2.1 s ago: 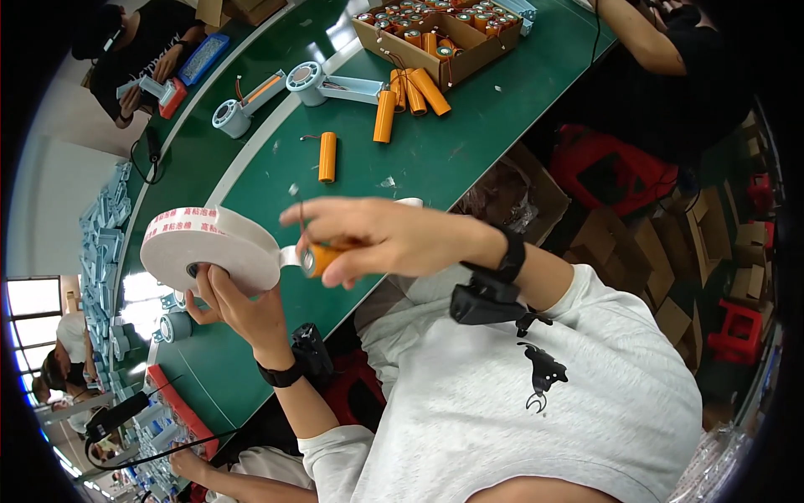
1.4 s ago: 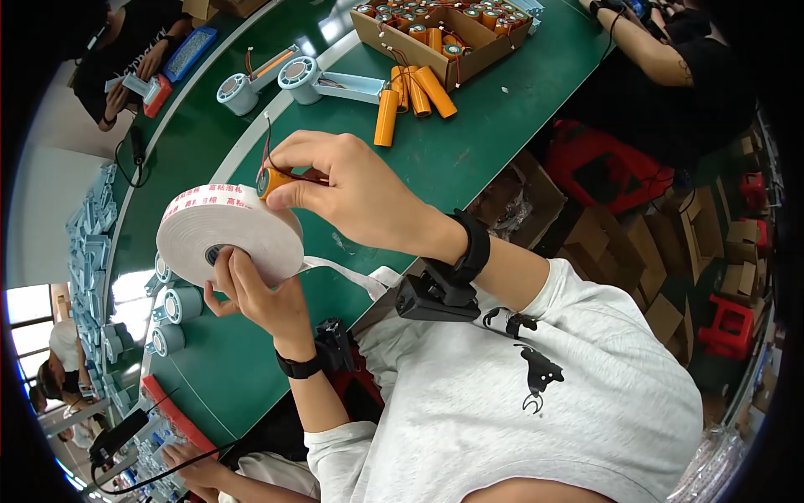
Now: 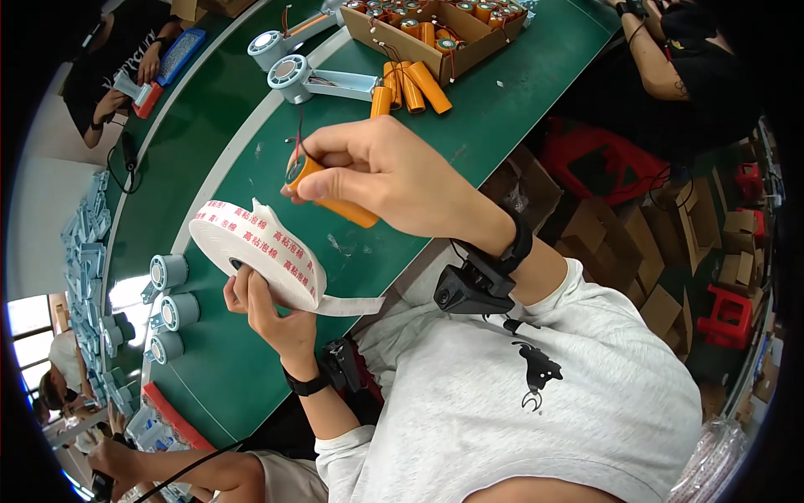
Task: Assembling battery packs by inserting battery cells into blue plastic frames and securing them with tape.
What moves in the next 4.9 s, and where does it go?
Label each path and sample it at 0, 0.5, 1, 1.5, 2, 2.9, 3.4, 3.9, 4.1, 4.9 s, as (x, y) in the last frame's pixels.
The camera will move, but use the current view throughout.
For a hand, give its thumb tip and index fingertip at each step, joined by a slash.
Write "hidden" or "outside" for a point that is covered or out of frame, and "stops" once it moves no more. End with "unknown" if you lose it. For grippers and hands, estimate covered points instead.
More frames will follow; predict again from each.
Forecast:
white foam tape roll: (256, 255) (269, 255) (230, 257) (263, 253) (228, 340) stops
orange battery cell: (329, 192) (315, 213) (327, 168) (304, 169) (329, 214) (371, 282) (387, 268) (373, 270) (359, 283) (322, 277)
light blue fan frame: (314, 80) (314, 80) (314, 80) (314, 80) (298, 78) (346, 288) (348, 273) (342, 277) (337, 281) (295, 277)
left hand: (300, 273)/(265, 264) (309, 278)/(276, 263) (288, 263)/(238, 262) (320, 278)/(282, 261) (244, 349)/(212, 338) (345, 300)/(336, 282) (340, 289)/(333, 282) (330, 269)/(329, 262) (320, 267)/(318, 261) (268, 263)/(269, 258)
right hand: (302, 180)/(300, 177) (285, 222)/(277, 202) (311, 147)/(299, 130) (291, 116)/(289, 123) (308, 86)/(318, 78) (378, 283)/(355, 252) (402, 275)/(398, 247) (387, 271)/(377, 259) (368, 283)/(363, 277) (326, 264)/(312, 252)

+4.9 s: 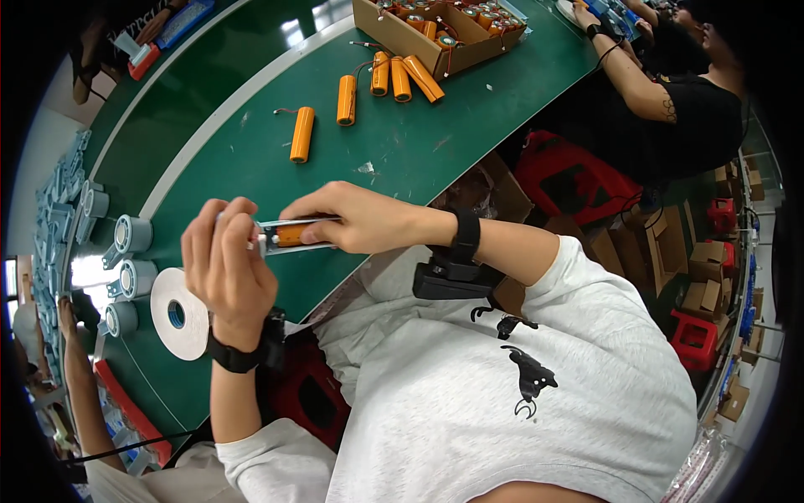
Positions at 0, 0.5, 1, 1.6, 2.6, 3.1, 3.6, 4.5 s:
white foam tape roll: (180, 313) (180, 313) (180, 311) (177, 298) (252, 205) (212, 283) stops
orange battery cell: (295, 235) (210, 74) (234, 47) (234, 47) hidden hidden hidden hidden
light blue fan frame: (266, 238) (196, 91) (294, 11) stops
orange battery cell: (301, 133) (289, 137) (288, 249) (302, 241) (306, 139) (337, 82) (336, 103) hidden
light blue fan frame: hidden hidden (102, 180) (102, 180) (102, 180) (102, 180) (154, 112) (313, 164)
light blue fan frame: hidden hidden (89, 172) (89, 172) (89, 172) (89, 172) (141, 102) (246, 206)
left hand: (242, 214)/(245, 207) (184, 82)/(177, 69) (223, 338)/(187, 317) (238, 313)/(177, 302) (302, 233)/(246, 210) (206, 296)/(185, 277) (146, 140)/(128, 126) (266, 203)/(299, 166)
right hand: (299, 230)/(286, 219) (292, 155)/(290, 135) (275, 285)/(270, 263) (287, 277)/(290, 267) (299, 105)/(288, 119) (350, 56)/(331, 58) (320, 128)/(319, 120) (354, 273)/(341, 260)

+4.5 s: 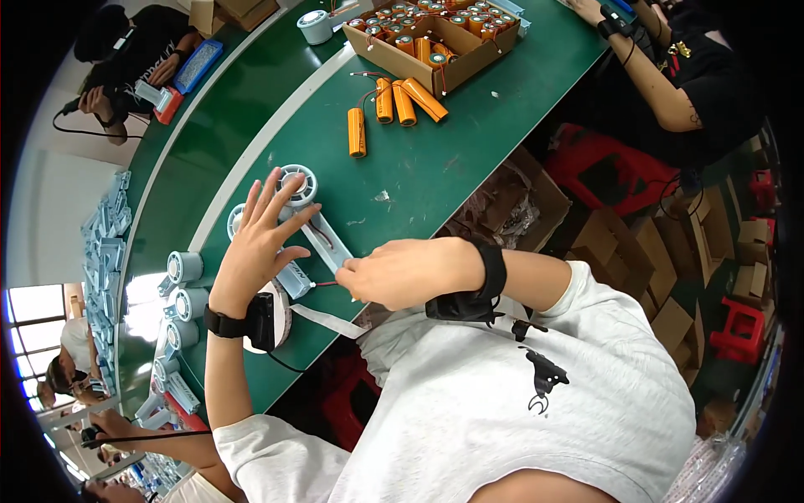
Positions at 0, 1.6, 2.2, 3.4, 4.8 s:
white foam tape roll: (276, 317) (276, 317) (276, 317) (229, 299) (233, 344)
orange battery cell: hidden (338, 239) (244, 96) (244, 96) hidden
light blue fan frame: (309, 216) (312, 244) (227, 116) stops
light blue fan frame: (266, 250) (255, 238) (255, 238) (255, 238) (266, 266)
orange battery cell: (357, 132) (357, 132) (347, 143) (271, 310) (332, 320)
left hand: (292, 237)/(314, 203) (322, 258)/(329, 222) (207, 167)/(192, 138) (287, 300)/(231, 304) (295, 284)/(286, 265)
right hand: (372, 293)/(361, 282) (358, 241)/(357, 233) (360, 149)/(358, 129) (278, 304)/(278, 284) (344, 308)/(332, 296)

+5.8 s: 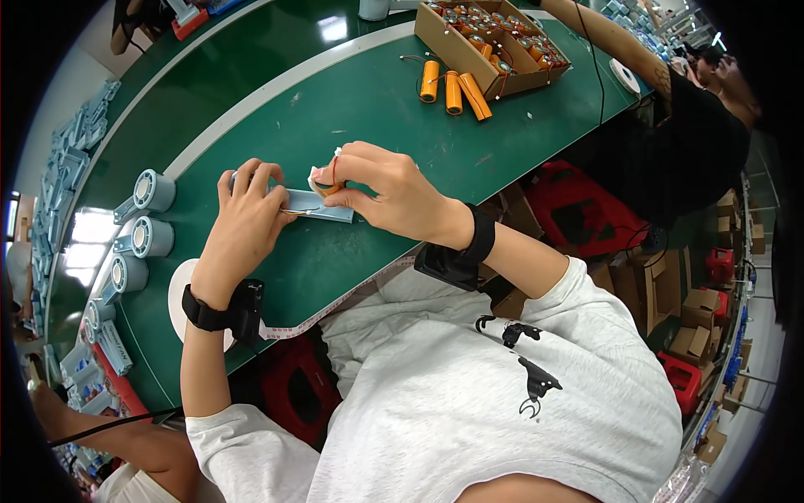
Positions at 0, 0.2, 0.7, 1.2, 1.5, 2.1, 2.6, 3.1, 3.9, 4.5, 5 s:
white foam tape roll: (188, 299) (188, 299) (188, 299) (188, 299) (188, 299) (210, 293) (185, 179) (275, 160) (304, 178) stops
light blue fan frame: (291, 201) (285, 200) (275, 207) (251, 16) (290, 23) (290, 23) (290, 23) (290, 23) (290, 23) (290, 23) hidden
orange battery cell: (327, 184) (320, 192) (302, 205) outside (320, 8) (320, 8) (320, 8) (320, 8) hidden hidden hidden
orange battery cell: (430, 80) (430, 80) (430, 80) (394, 114) (367, 142) (304, 218) (374, 213) (336, 148) (406, 44) (360, 135) (313, 299)
light blue fan frame: (151, 192) (151, 192) (151, 192) (151, 192) (151, 192) (151, 192) (151, 192) (151, 192) (151, 192) (161, 138) (244, 255)
left hand: (284, 209)/(277, 198) (275, 204)/(271, 194) (269, 219)/(268, 172) (205, 69)/(204, 35) (224, 94)/(219, 53) (239, 317)/(206, 300) (257, 189)/(185, 188) (333, 208)/(271, 173) (333, 214)/(304, 200) (167, 119)/(153, 116) (239, 243)/(223, 235)
right hand: (327, 200)/(322, 181) (323, 206)/(321, 190) (308, 210)/(289, 207) (410, 69)/(401, 70) (400, 89)/(416, 77) (308, 241)/(284, 235) (354, 237)/(353, 207) (338, 162)/(340, 131) (439, 30)/(415, 21) (376, 125)/(340, 105) (338, 293)/(321, 289)

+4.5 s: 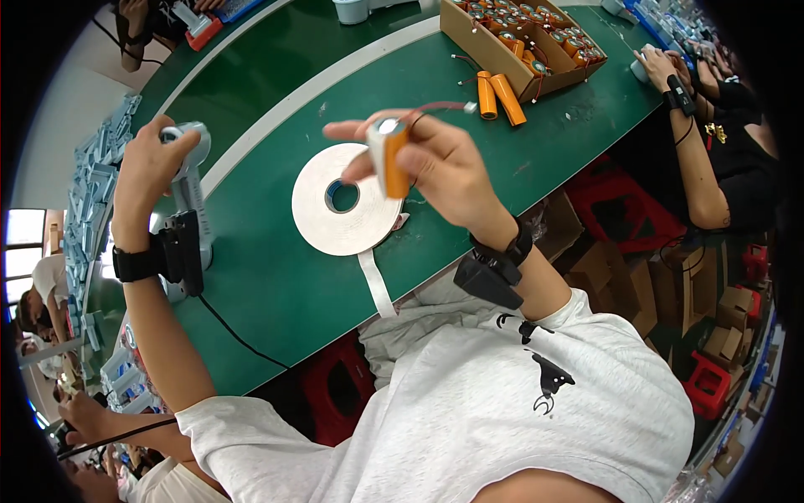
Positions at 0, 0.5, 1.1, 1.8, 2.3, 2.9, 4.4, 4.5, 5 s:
white foam tape roll: (347, 199) (347, 199) (347, 199) (347, 199) (347, 199) (347, 199) (271, 199) (284, 196) (317, 195)
orange battery cell: (391, 157) (349, 313) (323, 261) (316, 270) (313, 278) (318, 26) hidden hidden hidden
light blue fan frame: (187, 166) (283, 275) (287, 276) (291, 276) (271, 283) (298, 30) (409, 9) stops
orange battery cell: (486, 94) (486, 94) (486, 94) (486, 94) (486, 94) hidden (418, 159) (375, 169) (396, 134)
left hand: (191, 143)/(176, 139) (277, 261)/(261, 252) (286, 270)/(280, 265) (286, 256)/(286, 246) (287, 282)/(265, 248) (279, 44)/(270, 15) (330, 237)/(268, 206) (342, 236)/(284, 202) (372, 232)/(332, 201)
right hand: (405, 154)/(366, 132) (376, 306)/(359, 302) (332, 269)/(308, 251) (329, 266)/(320, 262) (303, 273)/(291, 264) (456, 90)/(471, 82) (406, 177)/(398, 174) (360, 176)/(359, 161) (394, 97)/(385, 101)

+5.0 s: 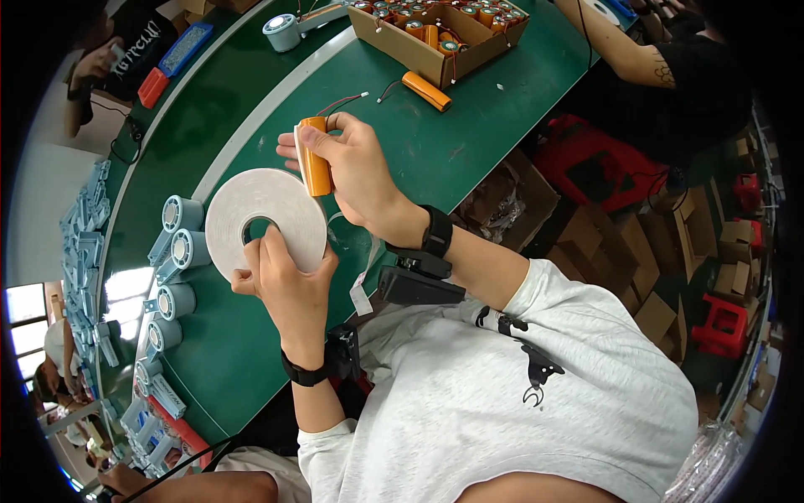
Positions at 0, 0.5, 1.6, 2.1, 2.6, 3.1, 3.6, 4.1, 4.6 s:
white foam tape roll: (265, 228) (299, 208) stops
orange battery cell: (314, 156) (372, 83) (342, 324) (285, 270) (287, 283) (284, 276) (292, 281) (300, 287) (337, 274)
light blue fan frame: (183, 254) (183, 254) (276, 279) (277, 271) (274, 276) (262, 276) (256, 270) (267, 281) (280, 278)
left hand: (326, 251)/(280, 230) (238, 222)/(230, 192) (285, 290)/(270, 279) (268, 264)/(265, 257) (250, 257)/(250, 241) (268, 287)/(247, 247) (266, 285)/(249, 244) (281, 292)/(261, 249) (284, 294)/(262, 251)
right hand: (307, 120)/(305, 124) (386, 46)/(351, 46) (368, 319)/(356, 309) (292, 282)/(275, 265) (291, 292)/(277, 283) (290, 282)/(283, 272) (292, 285)/(281, 283) (311, 289)/(303, 283) (336, 289)/(326, 280)

